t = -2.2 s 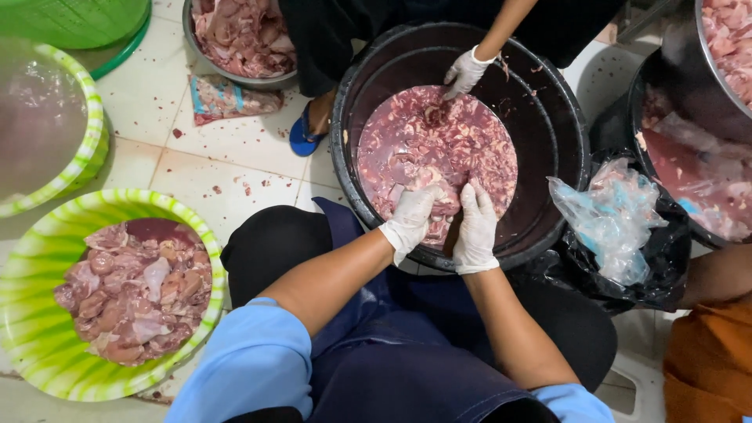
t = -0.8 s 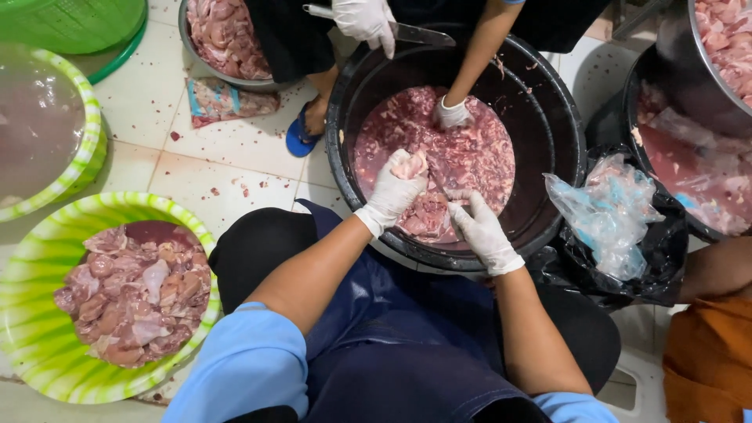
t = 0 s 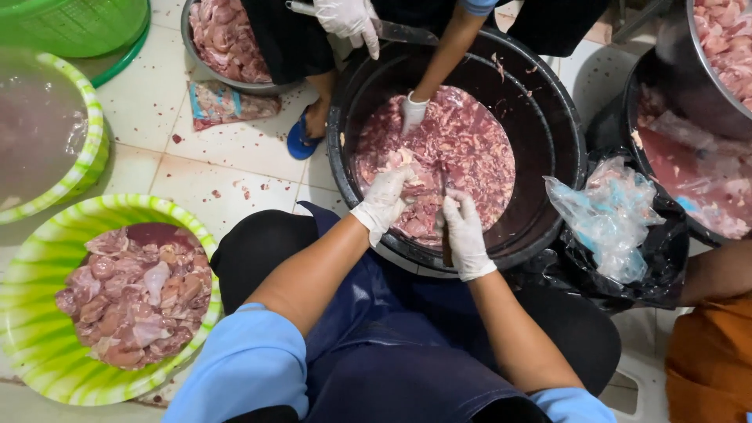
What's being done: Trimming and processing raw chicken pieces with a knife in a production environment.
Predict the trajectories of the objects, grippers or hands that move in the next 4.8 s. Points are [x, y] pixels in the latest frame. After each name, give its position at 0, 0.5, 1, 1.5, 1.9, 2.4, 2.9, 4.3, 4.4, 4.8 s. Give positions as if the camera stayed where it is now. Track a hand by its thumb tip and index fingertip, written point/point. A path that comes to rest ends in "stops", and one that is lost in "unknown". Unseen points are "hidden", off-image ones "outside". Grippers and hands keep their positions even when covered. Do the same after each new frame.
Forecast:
wooden-handled knife: [445, 209] [460, 207] [450, 200] [452, 212] [443, 194] [456, 185] [480, 200] [449, 208] [445, 210] [474, 201]
raw chicken piece: [411, 174] [408, 167] [409, 170] [418, 178] [421, 182] [427, 186] [407, 166] [420, 182] stops
left hand: [421, 177]/[414, 171] [423, 183]/[418, 169] [416, 187]/[417, 176] [426, 189]/[416, 179] [435, 203]/[434, 193] [429, 202]/[428, 196] [417, 183]/[418, 174] [433, 197]/[430, 188] [441, 200]/[439, 191] [431, 200]/[432, 185]
right hand: [447, 199]/[445, 191] [452, 210]/[449, 199] [446, 205]/[455, 193] [455, 198]/[453, 191] [446, 200]/[453, 175] [453, 192]/[463, 170] [467, 198]/[468, 192] [451, 197]/[451, 175] [448, 197]/[450, 174] [477, 187]/[474, 179]

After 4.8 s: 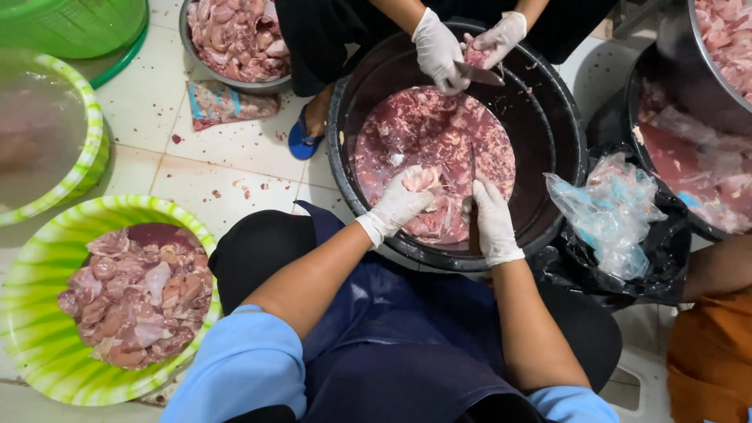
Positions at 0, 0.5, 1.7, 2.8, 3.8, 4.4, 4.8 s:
wooden-handled knife: [474, 197] [466, 203] [489, 200] [468, 218] [475, 228] [447, 216] [482, 233]
raw chicken piece: [423, 180] [448, 202] [453, 189] [448, 197] [453, 199] [445, 203] [452, 202]
left hand: [431, 196]/[431, 181] [451, 214]/[436, 199] [434, 166]/[450, 168] [456, 209]/[470, 197] [451, 211]/[467, 206] [454, 209]/[469, 206] [455, 216]/[463, 201]
right hand: [476, 183]/[473, 175] [464, 187]/[458, 192] [464, 209]/[474, 198] [455, 224]/[473, 176] [470, 215]/[476, 178] [451, 232]/[456, 186] [475, 201]/[472, 173]

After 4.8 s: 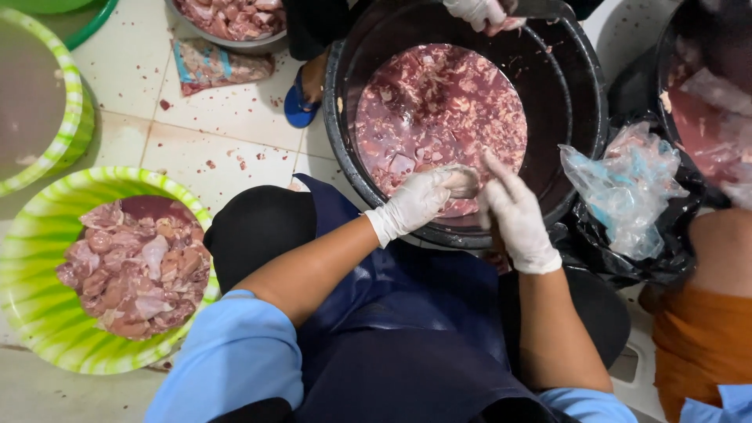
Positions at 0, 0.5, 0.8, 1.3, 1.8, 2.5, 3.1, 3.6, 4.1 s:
wooden-handled knife: [491, 217] [489, 216] [479, 203] [495, 209] [493, 211] [501, 185] [496, 185] [576, 207] [579, 214]
raw chicken piece: [459, 181] [459, 179] [458, 180] [459, 183] [459, 178] [456, 168] [450, 161] [408, 137] [132, 285]
left hand: [462, 196]/[472, 180] [462, 189]/[473, 176] [464, 188]/[474, 182] [470, 189]/[481, 181] [460, 180]/[480, 169] [458, 171]/[478, 149] [432, 135]/[435, 153] [376, 126]/[396, 112] [141, 300]/[134, 274]
right hand: [485, 183]/[484, 151] [485, 187]/[486, 153] [473, 183]/[474, 155] [492, 177]/[491, 149] [492, 173]/[489, 152] [505, 168]/[509, 149] [500, 167]/[496, 153] [619, 164]/[625, 141] [607, 188]/[585, 179]

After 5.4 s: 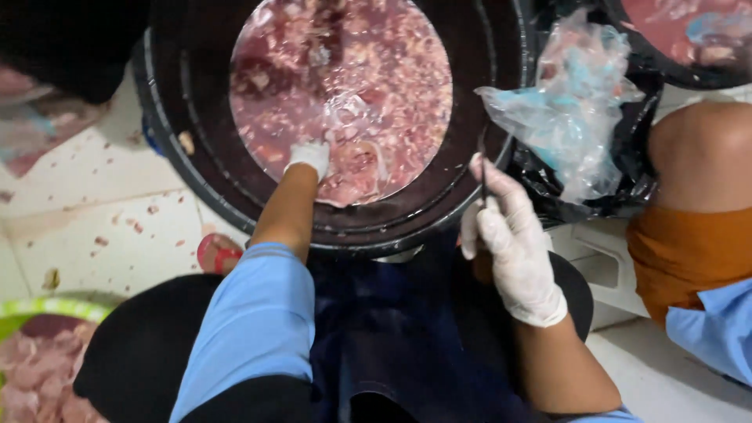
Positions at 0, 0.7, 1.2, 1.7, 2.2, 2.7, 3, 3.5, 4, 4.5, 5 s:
wooden-handled knife: [484, 194] [442, 177] [417, 199] [400, 219] [392, 232] [395, 229] [395, 230] [395, 229] [391, 240] [392, 241] [397, 221]
raw chicken piece with skin: hidden hidden [338, 175] [340, 217] [325, 228] [350, 195] [352, 206] [357, 206] [350, 216] [359, 222] [358, 215]
left hand: [324, 158]/[326, 148] [336, 179]/[330, 166] [344, 185]/[347, 160] [352, 244]/[331, 179] [325, 259]/[321, 195] [356, 229]/[339, 182] [370, 227]/[361, 197] [364, 230]/[366, 198] [361, 238]/[364, 190] [374, 223]/[372, 203] [359, 204]/[361, 194]
right hand: [484, 211]/[475, 161] [447, 196]/[443, 164] [412, 179]/[402, 161] [387, 199]/[380, 193] [384, 209]/[372, 216] [392, 210]/[381, 217] [392, 217]/[379, 212] [387, 214]/[376, 211] [369, 231]/[375, 235] [366, 235]/[381, 242] [375, 218]/[388, 226]

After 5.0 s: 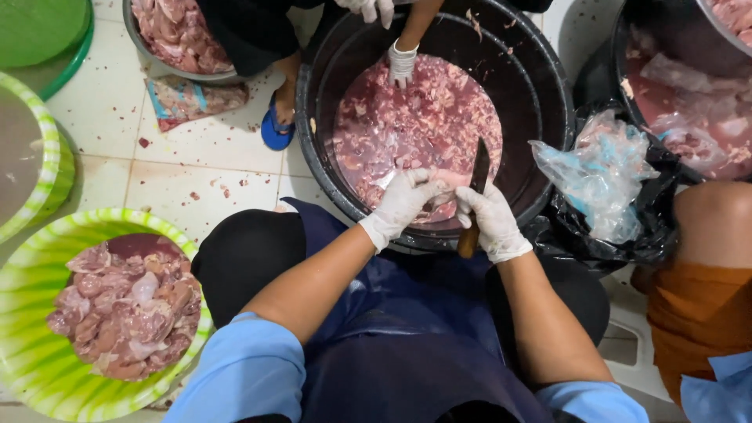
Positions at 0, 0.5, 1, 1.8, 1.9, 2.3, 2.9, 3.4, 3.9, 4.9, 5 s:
wooden-handled knife: [475, 196] [481, 197] [481, 196] [487, 198] [486, 197] [489, 207] [485, 200] [496, 194] [488, 173] [501, 189] [495, 190]
raw chicken piece with skin: [444, 188] [443, 190] [443, 189] [456, 192] [456, 192] [452, 187] [447, 173] [440, 166] [446, 183] [413, 198] [418, 195]
left hand: [447, 180]/[448, 175] [438, 167]/[439, 163] [440, 177]/[438, 166] [448, 195]/[449, 184] [447, 194]/[448, 185] [433, 184]/[427, 172] [438, 181]/[422, 145] [440, 183]/[430, 141] [449, 201]/[441, 177] [440, 174]/[422, 169] [433, 175]/[418, 171]
right hand: [458, 191]/[467, 199] [462, 187]/[471, 197] [462, 191]/[474, 202] [468, 191]/[478, 207] [467, 191]/[478, 209] [471, 189]/[482, 206] [463, 213]/[463, 203] [472, 177]/[474, 165] [460, 182]/[468, 174] [527, 161]/[496, 165] [526, 155]/[486, 161]

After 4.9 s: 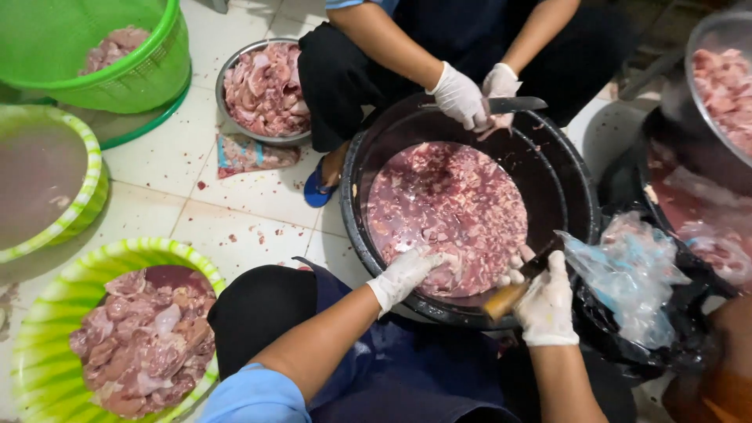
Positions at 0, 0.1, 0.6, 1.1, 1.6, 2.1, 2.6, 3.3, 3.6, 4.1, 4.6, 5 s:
wooden-handled knife: [526, 273] [521, 273] [459, 262] [456, 262] [457, 262] [459, 258] [478, 258] [505, 258] [516, 258] [511, 267] [489, 273] [502, 270]
raw chicken piece with skin: [441, 270] [445, 267] [451, 262] [449, 271] [449, 267] [452, 264] [460, 267] [473, 272] [457, 253] [461, 257] [461, 265] [473, 257]
left hand: [469, 250]/[452, 244] [462, 251]/[447, 246] [465, 269]/[474, 260] [456, 264]/[463, 258] [460, 259]/[464, 259] [460, 265]/[457, 269] [456, 266]/[452, 268] [475, 265]/[475, 256] [458, 251]/[467, 234] [445, 268]/[457, 237] [464, 256]/[470, 239] [453, 262]/[470, 222]
right hand: [553, 249]/[522, 249] [552, 244]/[513, 244] [460, 266]/[466, 234] [458, 267]/[460, 260] [459, 267]/[457, 255] [458, 263]/[466, 264] [456, 246]/[456, 251] [511, 243]/[509, 239] [521, 234]/[515, 247] [510, 242]/[504, 252] [459, 267]/[466, 263] [481, 257]/[490, 265]

